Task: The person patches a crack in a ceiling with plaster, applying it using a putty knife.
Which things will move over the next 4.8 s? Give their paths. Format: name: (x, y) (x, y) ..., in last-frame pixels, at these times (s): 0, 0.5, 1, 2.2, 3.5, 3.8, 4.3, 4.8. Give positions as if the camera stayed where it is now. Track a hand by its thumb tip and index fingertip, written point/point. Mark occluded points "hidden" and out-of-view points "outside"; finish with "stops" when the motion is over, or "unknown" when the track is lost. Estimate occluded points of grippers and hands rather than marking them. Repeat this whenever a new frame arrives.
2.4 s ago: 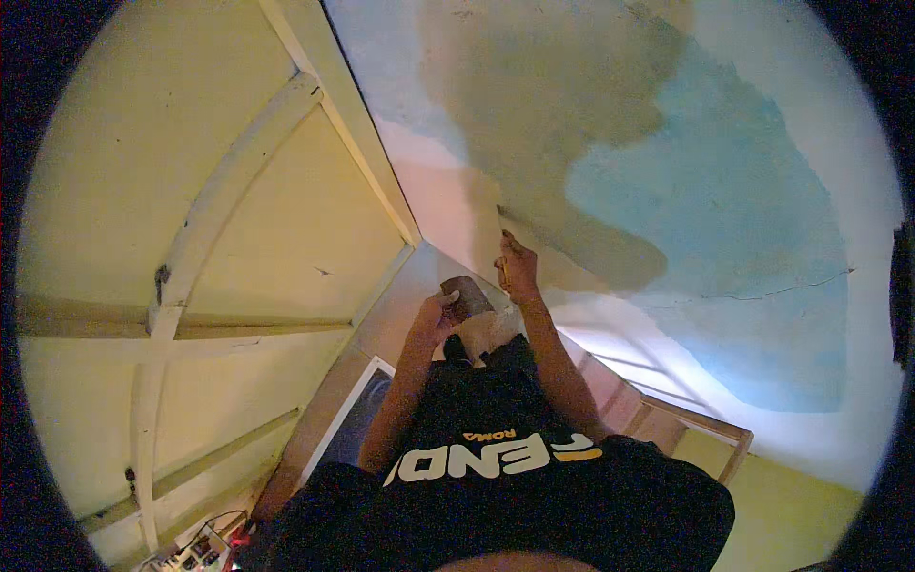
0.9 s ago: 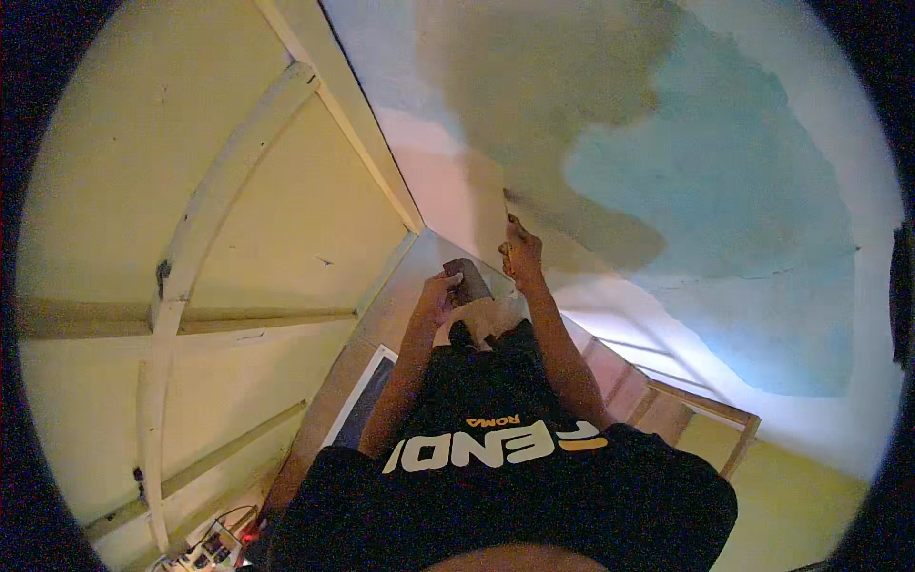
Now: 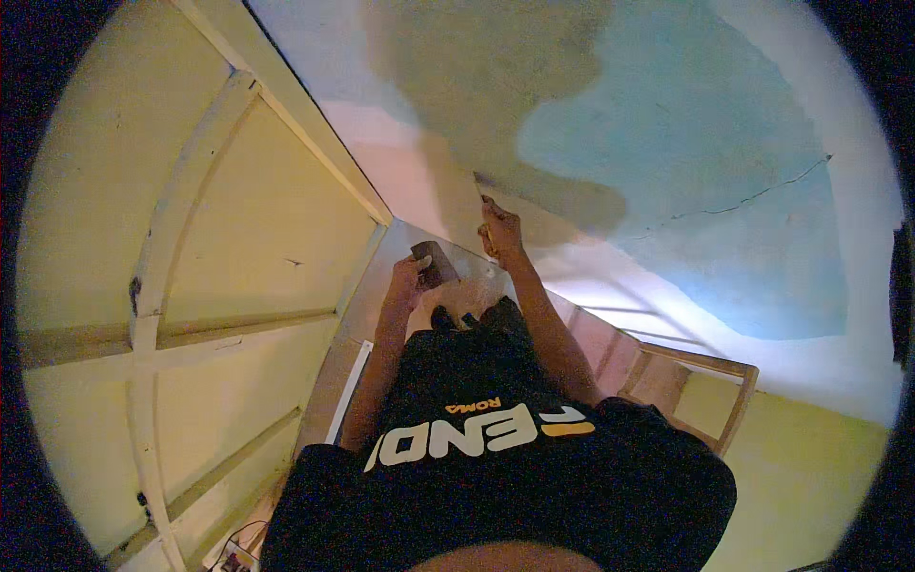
narrow putty knife with yellow handle: (482, 200) (480, 202) (478, 201) (478, 199) (468, 198) (465, 197) (463, 194) (489, 253)
wide dark scraper blade: (433, 263) (429, 262) (418, 266) (428, 266) (420, 267) (421, 270) (415, 275) (420, 228)
left hand: (428, 259)/(433, 254) (423, 259)/(428, 254) (413, 259)/(418, 254) (420, 262)/(426, 256) (413, 265)/(418, 259) (414, 265)/(419, 260) (408, 272)/(413, 268) (429, 223)/(429, 217)
right hand: (482, 211)/(479, 201) (477, 215)/(476, 202) (478, 209)/(475, 202) (478, 204)/(475, 198) (469, 202)/(465, 197) (467, 201)/(463, 196) (459, 200)/(456, 193) (485, 267)/(483, 249)

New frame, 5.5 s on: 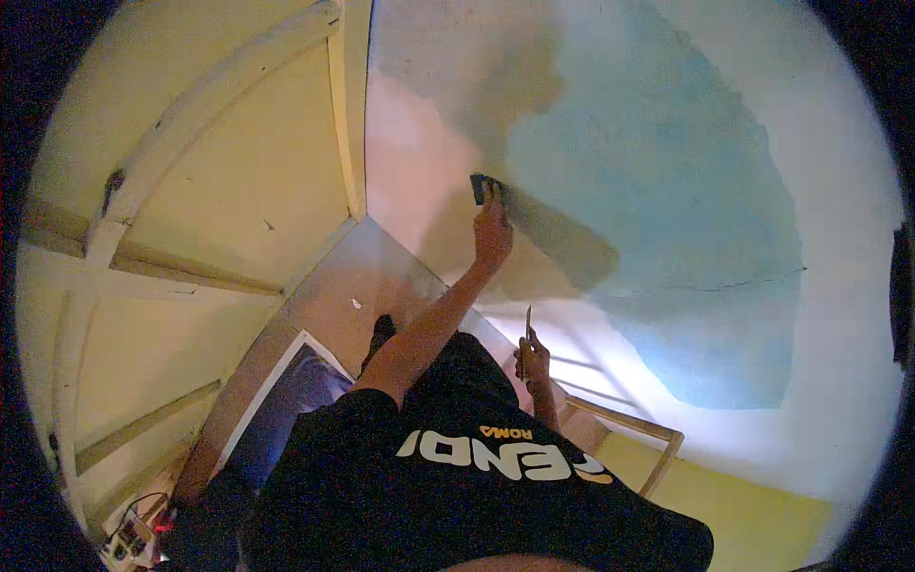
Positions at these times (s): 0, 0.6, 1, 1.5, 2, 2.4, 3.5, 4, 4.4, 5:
narrow putty knife with yellow handle: (529, 333) (508, 255) (494, 237) (489, 234) (482, 223) (493, 231) stops
wide dark scraper blade: (486, 189) (423, 226) (417, 262) (420, 257) (426, 257) (420, 253) (429, 256) (431, 262) (420, 264) (426, 270)
left hand: (503, 220)/(497, 207) (431, 242)/(428, 244) (421, 274)/(421, 280) (428, 266)/(426, 273) (429, 257)/(430, 263) (422, 251)/(420, 257) (429, 256)/(430, 258) (432, 259)/(432, 263) (423, 260)/(423, 265) (429, 268)/(426, 272)
right hand: (522, 340)/(529, 329) (509, 264)/(509, 251) (492, 249)/(495, 238) (496, 245)/(496, 237) (483, 238)/(485, 226) (493, 242)/(491, 235) stops

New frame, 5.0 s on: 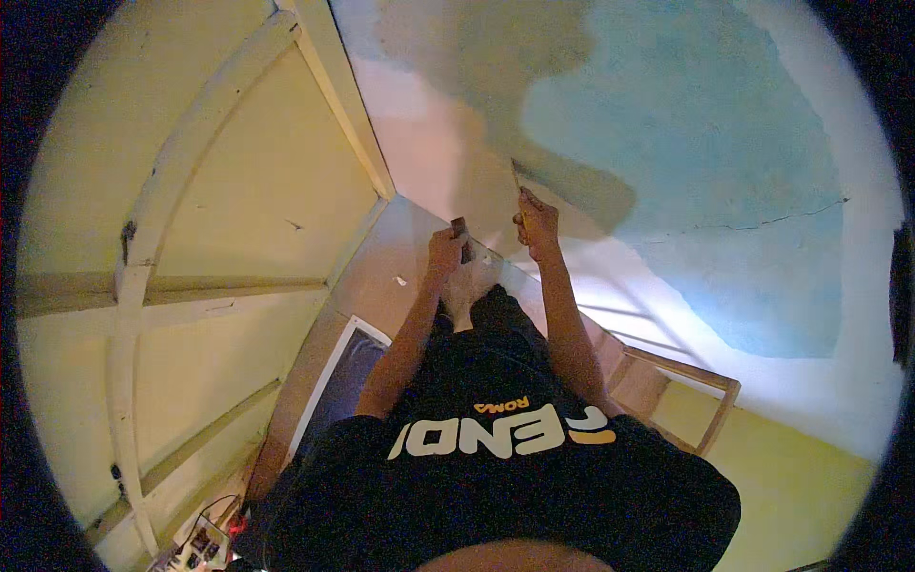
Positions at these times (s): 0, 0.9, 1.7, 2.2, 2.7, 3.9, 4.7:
narrow putty knife with yellow handle: (519, 189) (515, 187) (501, 178) (490, 249) (539, 198) (521, 186) (513, 194)
wide dark scraper blade: (462, 237) (448, 237) (440, 240) (450, 243) (457, 237) (441, 235) (437, 238)
left hand: (464, 235)/(463, 240) (450, 236)/(450, 242) (445, 237)/(446, 239) (455, 241)/(454, 244) (461, 237)/(460, 240) (447, 231)/(451, 236) (442, 234)/(445, 239)
right hand: (520, 194)/(518, 189) (513, 191)/(508, 191) (508, 184)/(504, 181) (488, 235)/(488, 245) (531, 208)/(539, 206) (525, 191)/(519, 192) (513, 199)/(509, 205)

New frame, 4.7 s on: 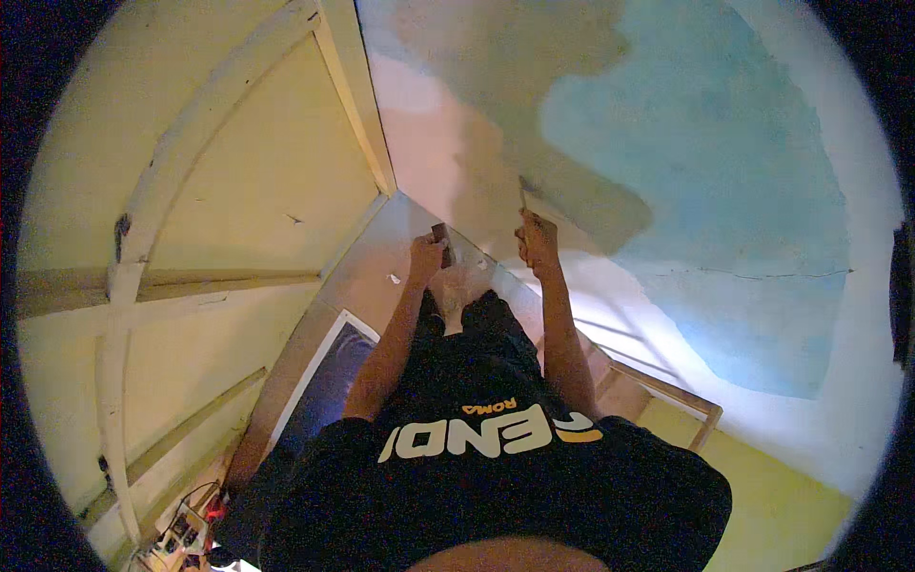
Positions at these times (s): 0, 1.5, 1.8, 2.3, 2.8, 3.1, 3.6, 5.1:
narrow putty knife with yellow handle: (525, 209) (529, 210) (529, 211) (518, 206) (509, 197) (501, 196) (508, 195) (552, 331)
wide dark scraper blade: (442, 243) (456, 247) (454, 248) (449, 248) (441, 245) (445, 248) (451, 244) (508, 177)
left hand: (447, 239)/(450, 245) (458, 246)/(459, 247) (456, 245)/(457, 248) (456, 245)/(459, 249) (442, 246)/(441, 245) (454, 243)/(457, 245) (458, 241)/(457, 244) (522, 184)/(517, 180)
right hand: (524, 215)/(519, 218) (531, 212)/(523, 218) (523, 212)/(518, 217) (523, 208)/(519, 228) (509, 201)/(504, 217) (513, 203)/(508, 216) (513, 200)/(511, 218) (548, 332)/(544, 335)

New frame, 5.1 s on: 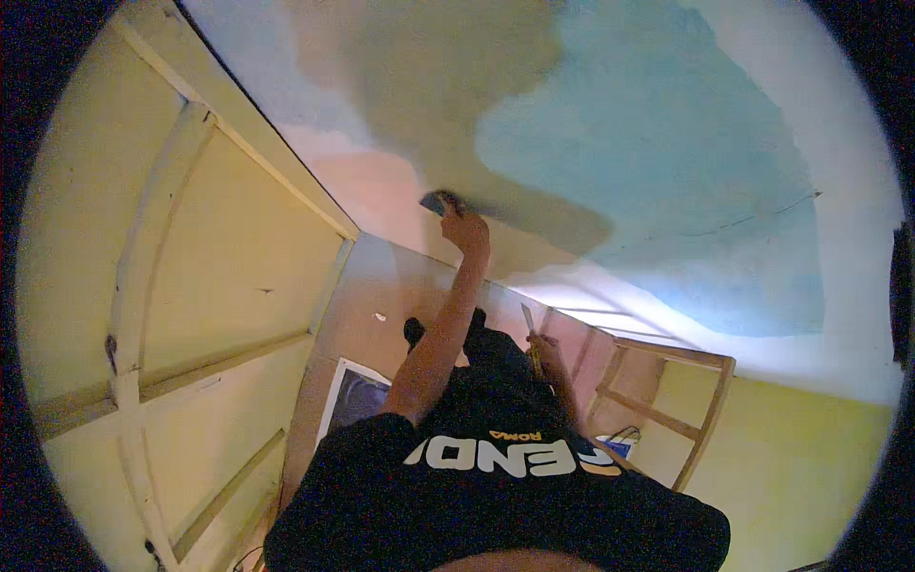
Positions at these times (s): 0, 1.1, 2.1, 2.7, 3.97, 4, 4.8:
narrow putty knife with yellow handle: (532, 333) (560, 316) (542, 299) (539, 310) (464, 222) stops
wide dark scraper blade: (436, 202) (440, 232) (400, 196) (427, 206) (426, 258) stops
left hand: (451, 203)/(447, 201) (459, 232)/(459, 236) (429, 210)/(426, 210) (448, 218)/(445, 223) (430, 261)/(434, 260) stops
right hand: (528, 335)/(526, 339) (564, 318)/(559, 323) (547, 321)/(545, 301) (547, 326)/(548, 310) (464, 247)/(466, 225) stops

